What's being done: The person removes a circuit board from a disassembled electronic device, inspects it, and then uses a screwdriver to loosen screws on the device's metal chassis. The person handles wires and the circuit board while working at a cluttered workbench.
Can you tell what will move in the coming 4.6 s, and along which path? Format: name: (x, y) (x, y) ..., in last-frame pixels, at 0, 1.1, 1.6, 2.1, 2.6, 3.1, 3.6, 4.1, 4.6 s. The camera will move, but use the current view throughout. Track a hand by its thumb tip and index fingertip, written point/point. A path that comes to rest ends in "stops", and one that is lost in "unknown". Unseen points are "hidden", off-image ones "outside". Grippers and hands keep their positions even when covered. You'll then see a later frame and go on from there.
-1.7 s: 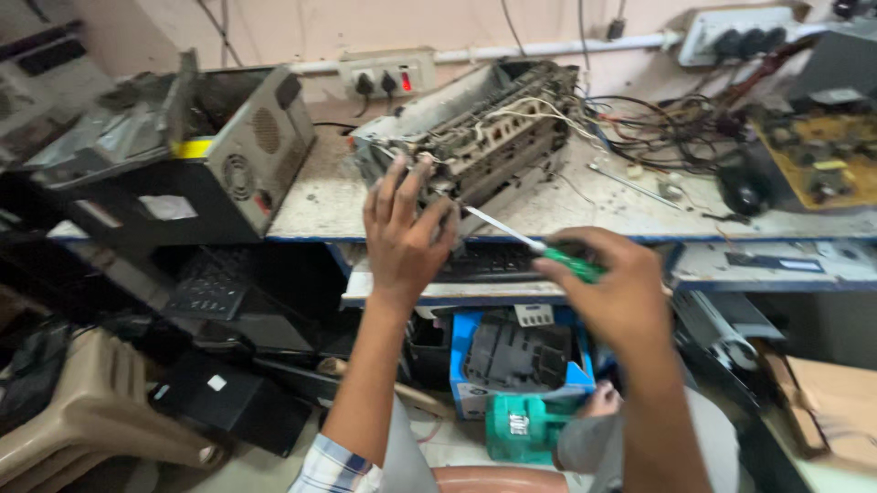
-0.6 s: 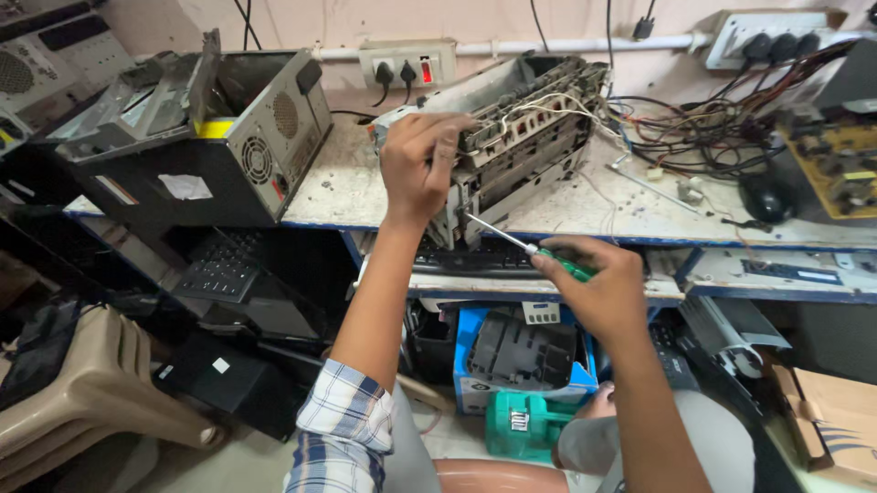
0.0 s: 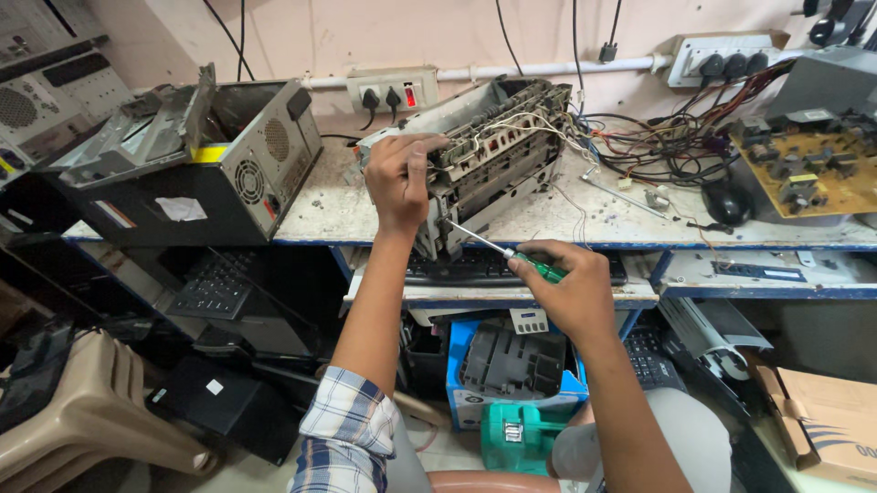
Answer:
green-handled screwdriver: (510, 253) (491, 259) (499, 259) (504, 251) (510, 265) (508, 258) (503, 244) (470, 279) (500, 263)
grey metal printer chassis: (477, 159) (479, 158) (478, 158) (474, 157) (468, 157) (457, 158) (464, 149) (461, 166) (469, 151)
left hand: (420, 146)/(445, 141) (421, 143)/(447, 144) (425, 141)/(449, 140) (425, 142)/(445, 140) (435, 153)/(448, 143) (432, 169)/(447, 147) (432, 164)/(449, 139) (425, 151)/(441, 136) (413, 156)/(424, 149)
right hand: (513, 264)/(525, 249) (496, 277)/(502, 259) (500, 267)/(508, 261) (501, 266)/(512, 246) (520, 266)/(513, 287) (513, 272)/(514, 255) (522, 273)/(503, 240) (486, 274)/(472, 271) (500, 285)/(501, 256)

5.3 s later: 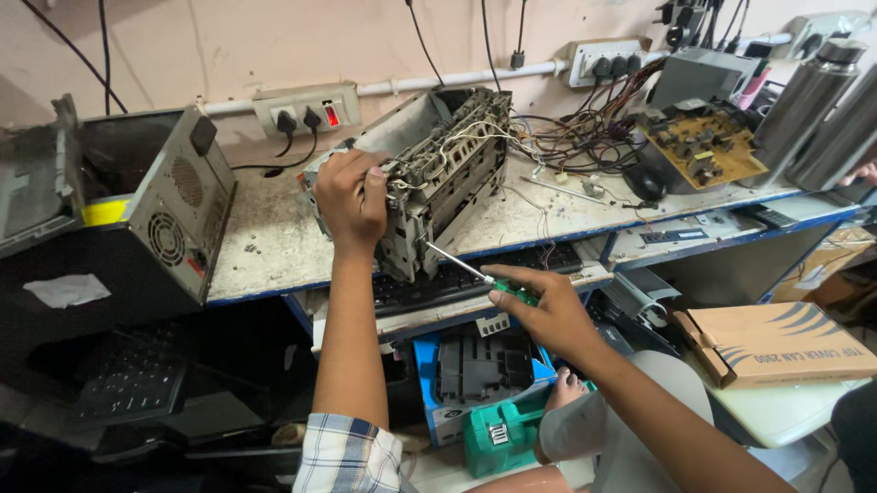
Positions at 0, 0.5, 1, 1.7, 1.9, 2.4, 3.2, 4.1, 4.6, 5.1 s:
green-handled screwdriver: (486, 279) (488, 277) (486, 264) (490, 266) (499, 269) (485, 268) (484, 261) (496, 267) (491, 266) (492, 256)
left hand: (378, 168)/(386, 156) (382, 168)/(390, 154) (384, 169)/(390, 154) (382, 164)/(389, 150) (356, 156)/(369, 140) (344, 155)/(353, 171) (356, 157)/(361, 174) (404, 221)/(408, 217) (467, 262)/(473, 245) (472, 262)/(478, 242)
right hand: (493, 297)/(487, 268) (493, 296)/(486, 269) (498, 272)/(481, 271) (499, 286)/(491, 258) (511, 278)/(494, 269) (496, 280)/(476, 258) (515, 302)/(492, 254) (502, 278)/(509, 262) (496, 277)/(505, 261) (497, 266)/(504, 252)

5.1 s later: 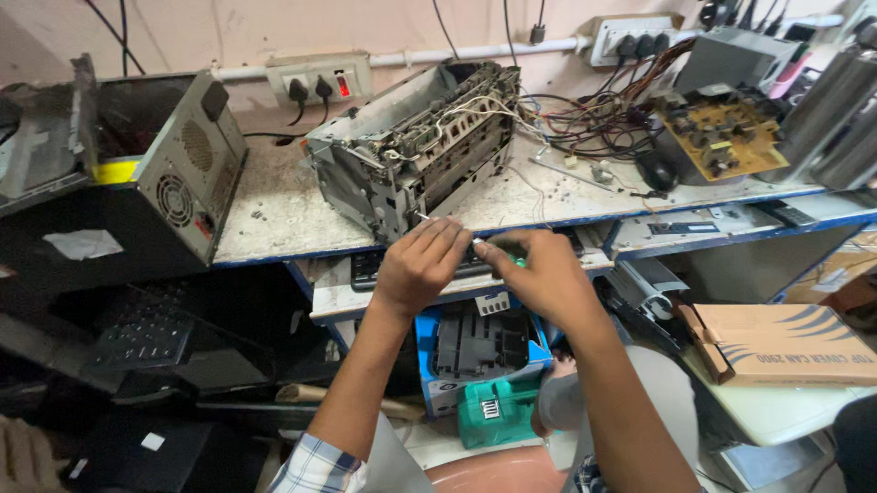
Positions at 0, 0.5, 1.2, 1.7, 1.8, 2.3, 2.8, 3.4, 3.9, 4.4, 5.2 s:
green-handled screwdriver: (477, 242) (472, 245) (497, 247) (476, 251) (475, 253) (478, 257) (527, 246) (496, 251) (482, 252) (477, 254) (475, 258)
left hand: (458, 246)/(464, 228) (447, 249)/(458, 227) (421, 239)/(426, 219) (412, 224)/(409, 208) (412, 222)/(411, 211) stops
right hand: (481, 252)/(491, 239) (478, 257)/(487, 249) (499, 262)/(512, 234) (477, 268)/(489, 235) (475, 265)/(497, 229) (484, 278)/(491, 247) (532, 266)/(541, 243) (502, 266)/(509, 244) (488, 266)/(495, 245) (487, 263)/(487, 253) (483, 281)/(485, 245)

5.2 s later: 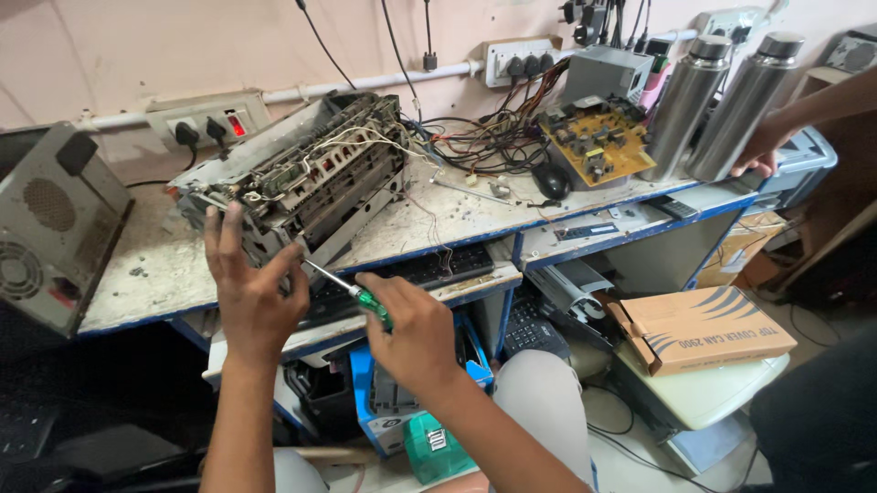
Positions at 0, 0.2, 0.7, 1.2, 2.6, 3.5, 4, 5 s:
green-handled screwdriver: (354, 290) (354, 292) (355, 294) (357, 290) (444, 236) (451, 238) (455, 239) (459, 242)
grey metal printer chassis: (299, 181) (304, 178) (305, 178) (305, 176) (323, 181) (316, 185) (313, 205) (311, 206)
left hand: (295, 261)/(299, 250) (298, 259)/(301, 248) (296, 262)/(298, 250) (299, 258)/(297, 251) (235, 185)/(225, 170) (319, 179)/(265, 171) (269, 202)/(231, 170) (269, 200)/(231, 174)
right hand: (366, 313)/(362, 275) (358, 302)/(365, 272) (357, 311)/(373, 273) (373, 306)/(369, 282) (444, 254)/(456, 236) (451, 251)/(463, 236) (453, 248)/(465, 233) (460, 252)/(472, 239)

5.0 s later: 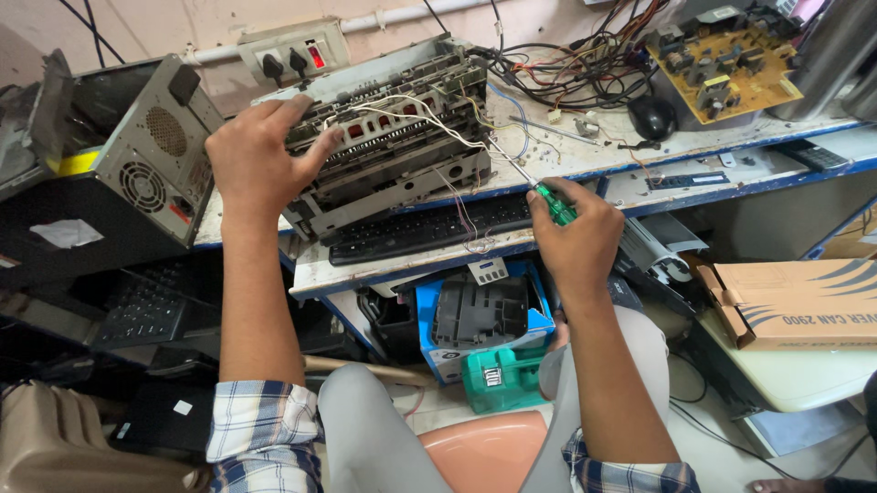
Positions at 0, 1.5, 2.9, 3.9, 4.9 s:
green-handled screwdriver: (533, 183) (524, 177) (522, 175) (504, 191) (523, 197)
grey metal printer chassis: (381, 137) (349, 141) (347, 140) (349, 139) (357, 129)
left hand: (341, 130)/(305, 102) (433, 69)/(396, 85) (428, 67)/(406, 80) (427, 71)/(401, 83) (326, 105)/(306, 121)
right hand: (533, 194)/(548, 181) (538, 179)/(518, 186) (534, 176)/(528, 176) (521, 189)/(505, 180) (515, 214)/(539, 204)

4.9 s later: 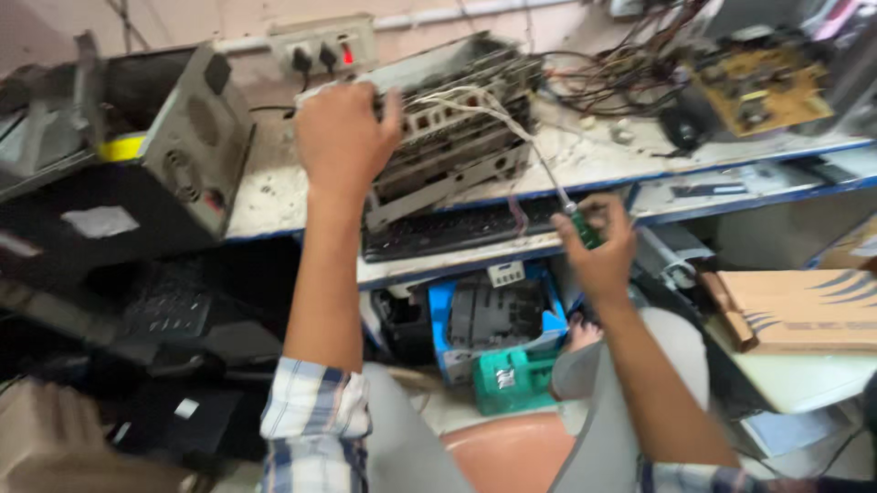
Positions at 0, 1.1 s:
left hand: (395, 106)/(369, 120) (481, 72)/(449, 53)

